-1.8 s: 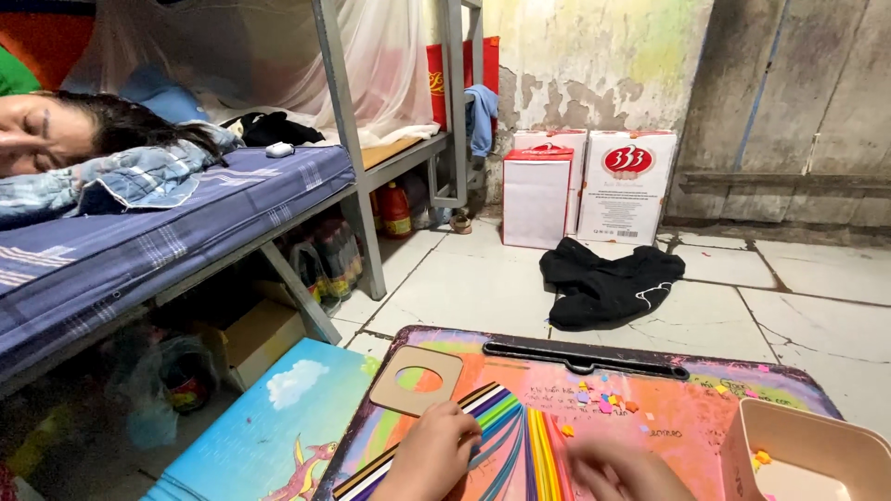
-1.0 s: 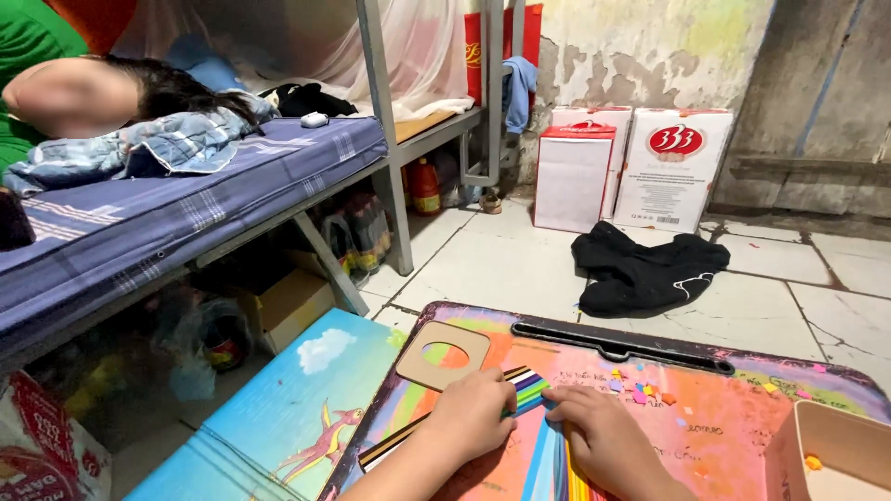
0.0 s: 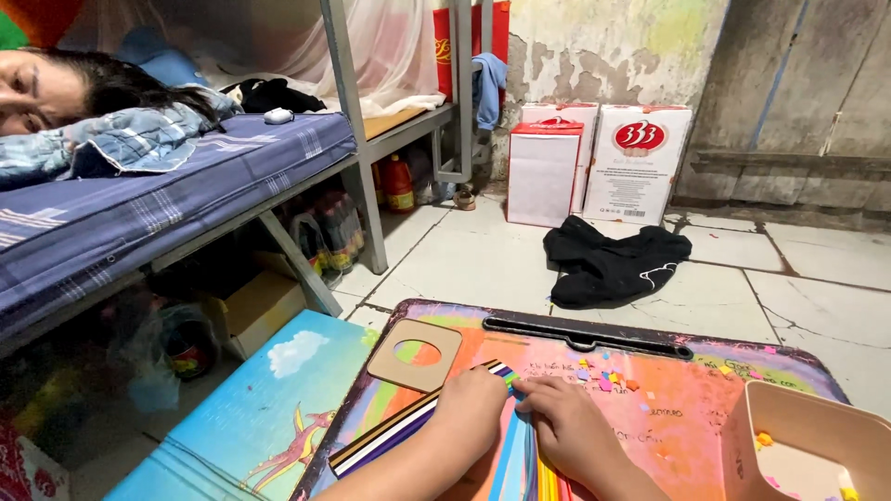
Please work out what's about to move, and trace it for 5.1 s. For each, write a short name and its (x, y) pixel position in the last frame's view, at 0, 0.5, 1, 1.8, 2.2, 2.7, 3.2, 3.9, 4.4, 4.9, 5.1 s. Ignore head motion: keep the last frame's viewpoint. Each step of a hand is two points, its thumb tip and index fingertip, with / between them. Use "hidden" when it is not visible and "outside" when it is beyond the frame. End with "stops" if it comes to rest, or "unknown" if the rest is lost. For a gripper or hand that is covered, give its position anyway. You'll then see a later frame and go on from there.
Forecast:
light blue paper strip: hidden hidden (535, 415) (569, 425) (572, 418) (553, 431) (562, 419) (541, 424) (554, 427) (558, 432) (560, 398)
left hand: (486, 415)/(491, 407) (492, 410)/(487, 406) (544, 394)/(542, 396) (557, 383)/(558, 379) (550, 370)/(553, 368) (538, 376)/(540, 372) (554, 371)/(554, 372) (564, 384)/(570, 378) (554, 371)/(552, 367) (548, 376)/(545, 386) (549, 378)/(552, 385)
right hand: (543, 416)/(518, 414) (541, 413)/(522, 370) (550, 383)/(541, 380) (566, 379)/(554, 352) (563, 375)/(552, 356) (557, 380)/(547, 401) (575, 378)/(565, 381) (562, 390)/(544, 388) (544, 395)/(547, 396) (549, 396)/(555, 377) (554, 398)/(554, 382)

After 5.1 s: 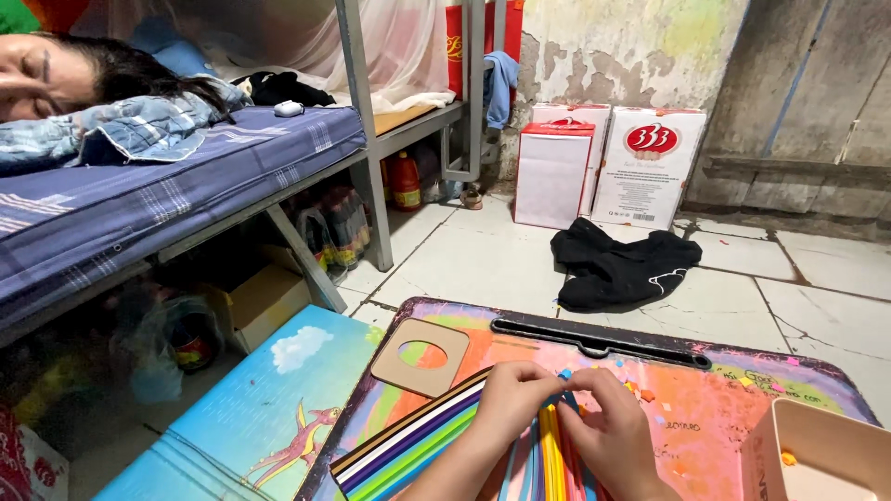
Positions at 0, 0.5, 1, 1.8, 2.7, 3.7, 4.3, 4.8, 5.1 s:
light blue paper strip: (571, 404) (577, 401) (578, 380) (582, 427) (555, 427) (562, 427) (557, 430) stops
left hand: (559, 383)/(562, 390) (560, 376)/(559, 376) (567, 379)/(556, 374) (566, 397)/(566, 380) (557, 383)/(567, 370) (561, 378)/(567, 370) (552, 380)/(555, 377) (567, 386)/(567, 381) (570, 387)/(576, 382)
right hand: (564, 403)/(564, 387) (564, 397)/(561, 390) (577, 389)/(575, 391) (570, 396)/(563, 374) (566, 394)/(568, 383) (562, 392)/(568, 381) (562, 391)/(559, 378) (574, 381)/(568, 394) (581, 380)/(570, 392)

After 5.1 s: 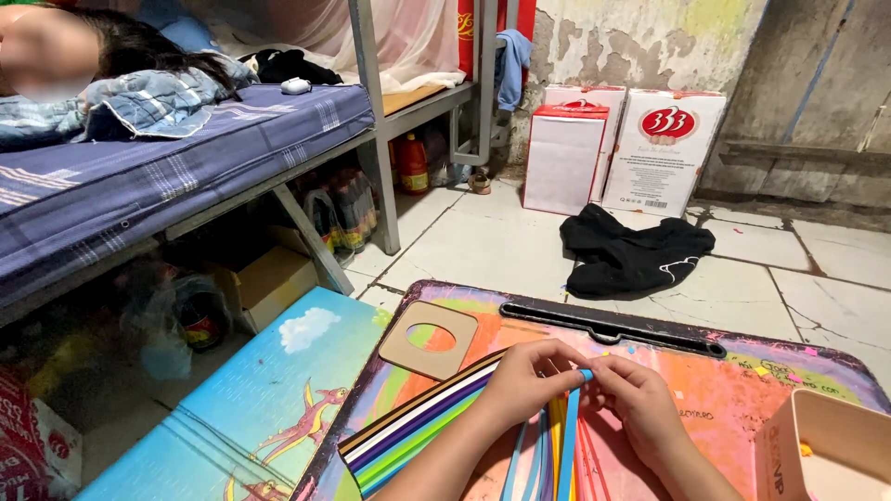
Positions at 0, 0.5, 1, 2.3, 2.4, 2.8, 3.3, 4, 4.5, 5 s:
left hand: (583, 374)/(589, 368) (579, 370)/(581, 368) (587, 376)/(587, 363) (570, 356)/(569, 349) (569, 358)/(568, 349) (581, 371)/(579, 367) (576, 364)/(576, 365) (578, 369)/(572, 361) (567, 364)/(565, 362) (580, 371)/(579, 369)
right hand: (593, 367)/(581, 379) (591, 372)/(579, 365) (598, 365)/(588, 383) (568, 393)/(576, 344) (568, 396)/(573, 352) (586, 372)/(580, 379) (583, 375)/(579, 360) (570, 389)/(573, 351) (569, 389)/(571, 360) (581, 374)/(581, 389)

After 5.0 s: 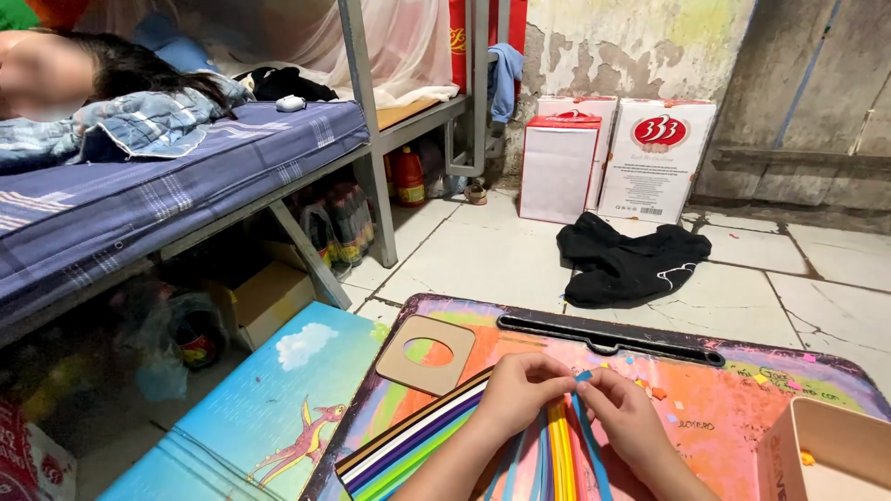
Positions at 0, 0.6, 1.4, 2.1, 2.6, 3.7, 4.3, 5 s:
light blue paper strip: (585, 429) (587, 429) (579, 428) (587, 432) (584, 431) (568, 414) (572, 408) (571, 436)
left hand: (577, 382)/(576, 380) (565, 377)/(564, 369) (567, 387)/(567, 388) (572, 382)/(571, 384) (568, 389)/(568, 376) (559, 403)/(559, 406) (582, 401)/(580, 400) (580, 398)/(580, 390)
right hand: (579, 384)/(580, 400) (564, 396)/(560, 407) (582, 382)/(576, 393) (577, 391)/(576, 372) (569, 398)/(568, 369) (573, 399)/(574, 405) (586, 393)/(585, 403) (587, 393)/(589, 410)

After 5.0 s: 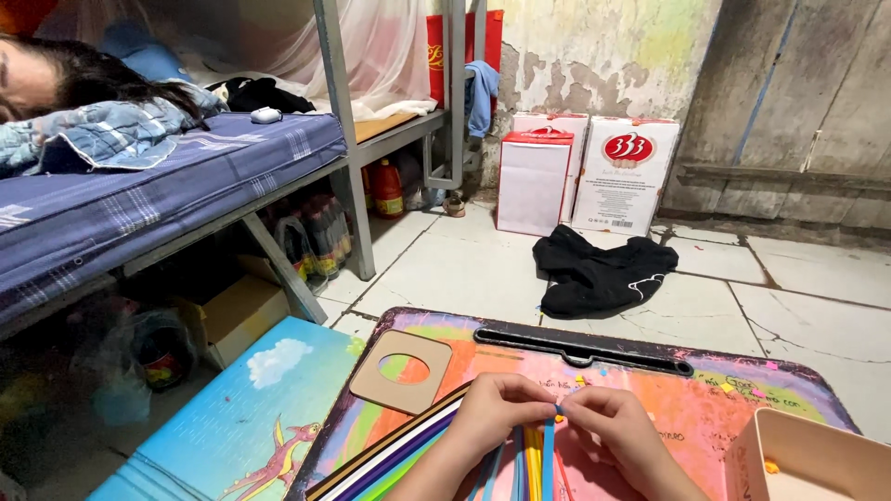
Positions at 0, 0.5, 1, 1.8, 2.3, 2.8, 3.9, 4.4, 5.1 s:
light blue paper strip: (548, 448) (551, 448) (541, 446) (596, 439) (565, 445) (573, 451) (555, 453) stops
left hand: (557, 410)/(557, 402) (556, 414)/(558, 408) (541, 393)/(542, 392) (547, 394)/(548, 390) (549, 394)/(553, 391) (548, 403)/(551, 400) (535, 394)/(520, 390) (540, 393)/(517, 388) (540, 390)/(519, 382)
right hand: (564, 404)/(566, 422) (560, 409)/(562, 421) (554, 414)/(546, 408) (558, 411)/(551, 396) (556, 407)/(552, 399) (557, 407)/(553, 404) (540, 423)/(534, 428) (543, 423)/(537, 431) (552, 414)/(540, 417)

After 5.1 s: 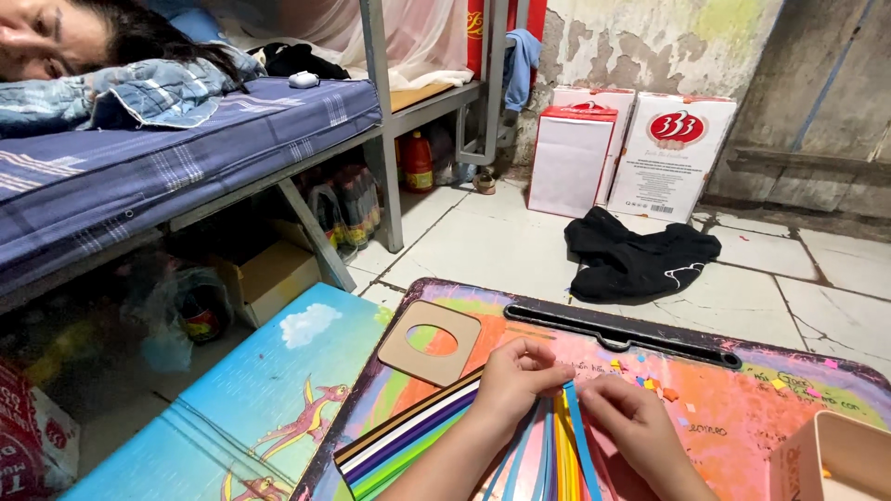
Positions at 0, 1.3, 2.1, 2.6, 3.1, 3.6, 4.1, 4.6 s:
light blue paper strip: (579, 434) (622, 443) (599, 442) (595, 435) (594, 433) (594, 431) (614, 416) (602, 435)
left hand: (574, 371)/(552, 361) (571, 389)/(568, 362) (580, 398)/(572, 376) (580, 387)/(571, 374) (578, 388)/(568, 372) (570, 376)/(560, 364) (577, 382)/(570, 364) (581, 387)/(578, 377)
right hand: (584, 395)/(570, 398) (587, 395)/(579, 392) (586, 394)/(586, 418) (585, 388)/(586, 410) (583, 388)/(583, 410) (585, 394)/(574, 372) (582, 395)/(579, 380) (583, 396)/(579, 391)

